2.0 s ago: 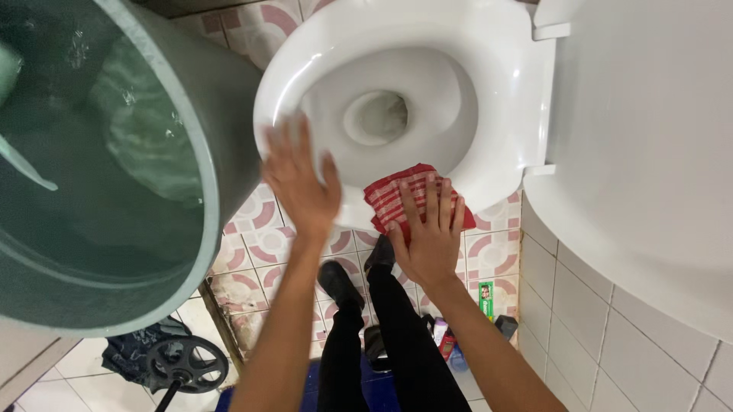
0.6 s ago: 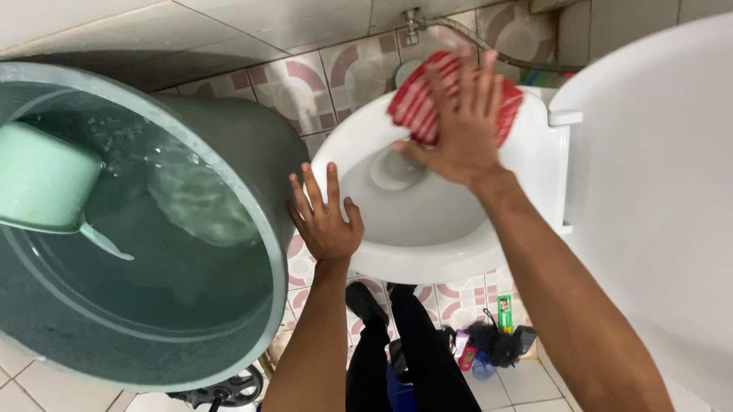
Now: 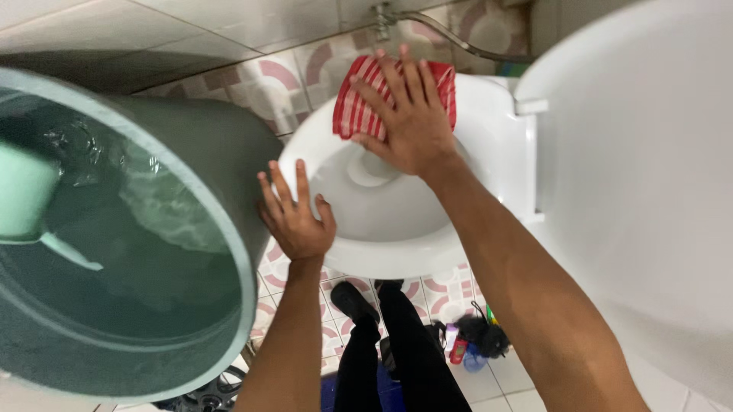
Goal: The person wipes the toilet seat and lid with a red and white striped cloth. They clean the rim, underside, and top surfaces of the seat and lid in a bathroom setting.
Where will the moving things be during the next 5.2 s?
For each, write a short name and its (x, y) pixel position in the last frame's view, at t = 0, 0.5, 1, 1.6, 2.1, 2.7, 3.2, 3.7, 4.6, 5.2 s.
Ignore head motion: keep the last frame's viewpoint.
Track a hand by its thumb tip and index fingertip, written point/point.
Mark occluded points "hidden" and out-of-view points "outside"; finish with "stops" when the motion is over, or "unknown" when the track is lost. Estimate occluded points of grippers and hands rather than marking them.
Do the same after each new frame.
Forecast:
red and white striped cloth: (392, 98) (496, 181) (489, 176) (365, 101) (461, 95) (491, 222) (503, 177) (451, 108) (488, 113) (435, 240)
right hand: (354, 138)/(357, 81) (467, 190)/(493, 157) (463, 182)/(481, 143) (313, 141)/(319, 83) (411, 118)/(428, 63) (453, 225)/(488, 194) (463, 180)/(504, 139) (401, 126)/(439, 66) (455, 145)/(470, 82) (401, 260)/(435, 219)

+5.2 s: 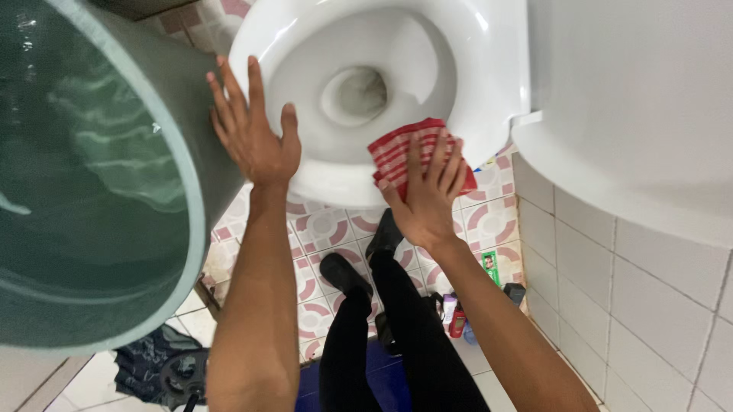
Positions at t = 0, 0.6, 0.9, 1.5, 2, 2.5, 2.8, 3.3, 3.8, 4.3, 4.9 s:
red and white striped cloth: (419, 160) (338, 179) (299, 156) outside outside (275, 51) outside outside (302, 15) outside (252, 117)
left hand: (288, 100)/(251, 55) (385, 172)/(360, 139) (314, 133)/(272, 99) outside outside (306, 48)/outside outside (412, 13)/outside (335, 43)/outside (444, 4)/outside (242, 101)/(203, 68)
right hand: (383, 185)/(418, 137) (451, 121)/(465, 76) (461, 95)/(505, 41) (452, 100)/(501, 36) (452, 103)/(502, 35) (448, 103)/(496, 36) (449, 101)/(497, 32) (449, 103)/(492, 34) (445, 105)/(491, 40) (447, 101)/(491, 36) (447, 108)/(489, 43)

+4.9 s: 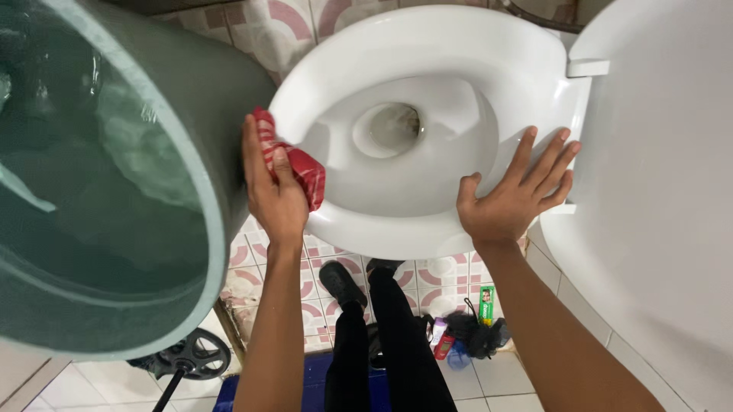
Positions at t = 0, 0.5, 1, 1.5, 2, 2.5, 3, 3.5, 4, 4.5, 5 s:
red and white striped cloth: (287, 164) (443, 23) (333, 53) (506, 52) (293, 138) (383, 46) (397, 35) (297, 195) (425, 240) (438, 234) (522, 187)
left hand: (280, 147)/(248, 113) (468, 35)/outside (350, 52)/(332, 11) (540, 75)/(570, 26) (308, 143)/(285, 109) (419, 60)/(422, 9) (424, 60)/(438, 10) (312, 196)/(300, 165) (456, 252)/(455, 214) (330, 164)/(321, 115) (319, 151)/(305, 94)
right hand: (480, 178)/(537, 130) (480, 175)/(536, 127) (477, 177)/(534, 130) (479, 177)/(534, 128) (479, 177)/(535, 128) (482, 174)/(538, 126) (480, 178)/(538, 130) (470, 185)/(525, 139) (486, 262)/(489, 235) (395, 246)/(426, 212) (475, 200)/(526, 158)

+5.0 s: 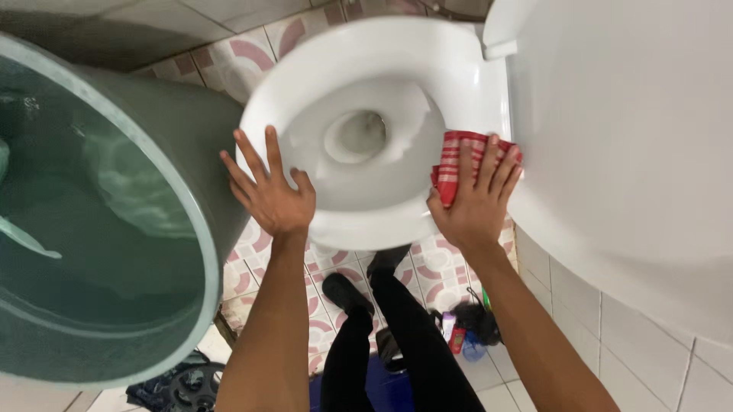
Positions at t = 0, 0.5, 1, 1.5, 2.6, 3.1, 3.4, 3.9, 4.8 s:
red and white striped cloth: (472, 167) (478, 75) (335, 64) (479, 74) (437, 216) (439, 212) (437, 212) (446, 266) (563, 334)
white toilet lid: (624, 154) (624, 154) (624, 154) (624, 154) (624, 154) (624, 154) (624, 154) (624, 154) (627, 68)
left hand: (291, 175)/(266, 127) (294, 173)/(269, 128) (303, 169)/(277, 125) (307, 161)/(280, 114) (305, 157)/(280, 110) (307, 158)/(281, 111) (307, 158)/(281, 109) (325, 168)/(302, 121) (564, 325)/(584, 268)
right hand: (436, 188)/(468, 142) (436, 68)/(459, 14) (269, 94)/(265, 52) (439, 106)/(462, 39) (408, 193)/(472, 230) (411, 192)/(475, 225) (419, 191)/(473, 220) (444, 255)/(472, 246) (549, 324)/(601, 319)

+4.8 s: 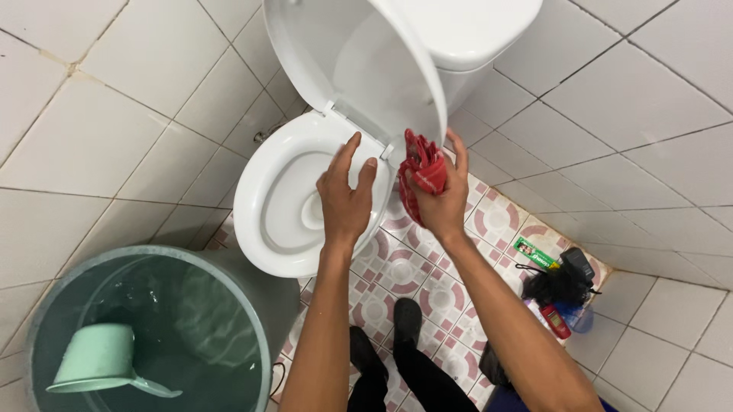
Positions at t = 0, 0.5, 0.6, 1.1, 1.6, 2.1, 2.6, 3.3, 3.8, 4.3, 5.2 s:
red and white striped cloth: (421, 174) (400, 229) (395, 225) (366, 203) (359, 205) (334, 210) (331, 212) (325, 209) (310, 218) (283, 196) (281, 199)
white toilet lid: (357, 66) (314, 166) (317, 174) (337, 175) stops
left hand: (373, 162)/(358, 136) (292, 209)/(294, 199) (298, 229)/(294, 220) (313, 262)/(303, 266) (312, 238)/(284, 233) (302, 227)/(282, 217) (303, 229)/(283, 221) (339, 195)/(324, 184) (323, 197)/(295, 194) (287, 175)/(268, 175) (294, 179)/(266, 180)
right hand: (409, 176)/(421, 148) (403, 242)/(392, 211) (394, 236)/(388, 207) (372, 222)/(360, 186) (357, 229)/(352, 197) (333, 231)/(322, 208) (331, 205)/(326, 168) (327, 186)/(321, 167) (340, 179)/(333, 155) (349, 191)/(342, 161) (347, 194)/(340, 164)

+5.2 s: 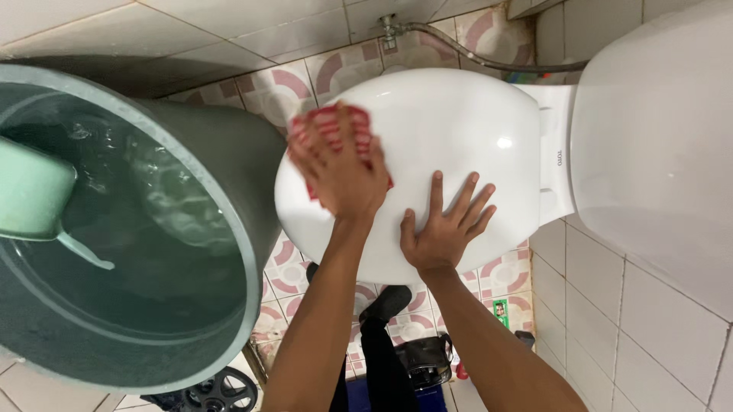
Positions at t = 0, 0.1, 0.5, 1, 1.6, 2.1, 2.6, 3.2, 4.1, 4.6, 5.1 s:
red and white striped cloth: (338, 149) (353, 135) (326, 169) (325, 198) (333, 154) (397, 108) (390, 107) (398, 121) (393, 132) (331, 155) (401, 92)
left hand: (374, 139)/(341, 104) (391, 133)/(366, 91) (357, 167)/(333, 131) (358, 186)/(333, 157) (364, 153)/(347, 116) (438, 101)/(432, 63) (429, 108)/(428, 74) (435, 131)/(438, 99) (425, 149)/(430, 115) (360, 162)/(356, 128) (437, 96)/(439, 57)
right hand: (412, 211)/(440, 175) (413, 211)/(441, 174) (413, 211)/(444, 175) (413, 214)/(444, 178) (412, 210)/(442, 172) (417, 204)/(446, 171) (421, 209)/(449, 171) (426, 204)/(470, 174) stops

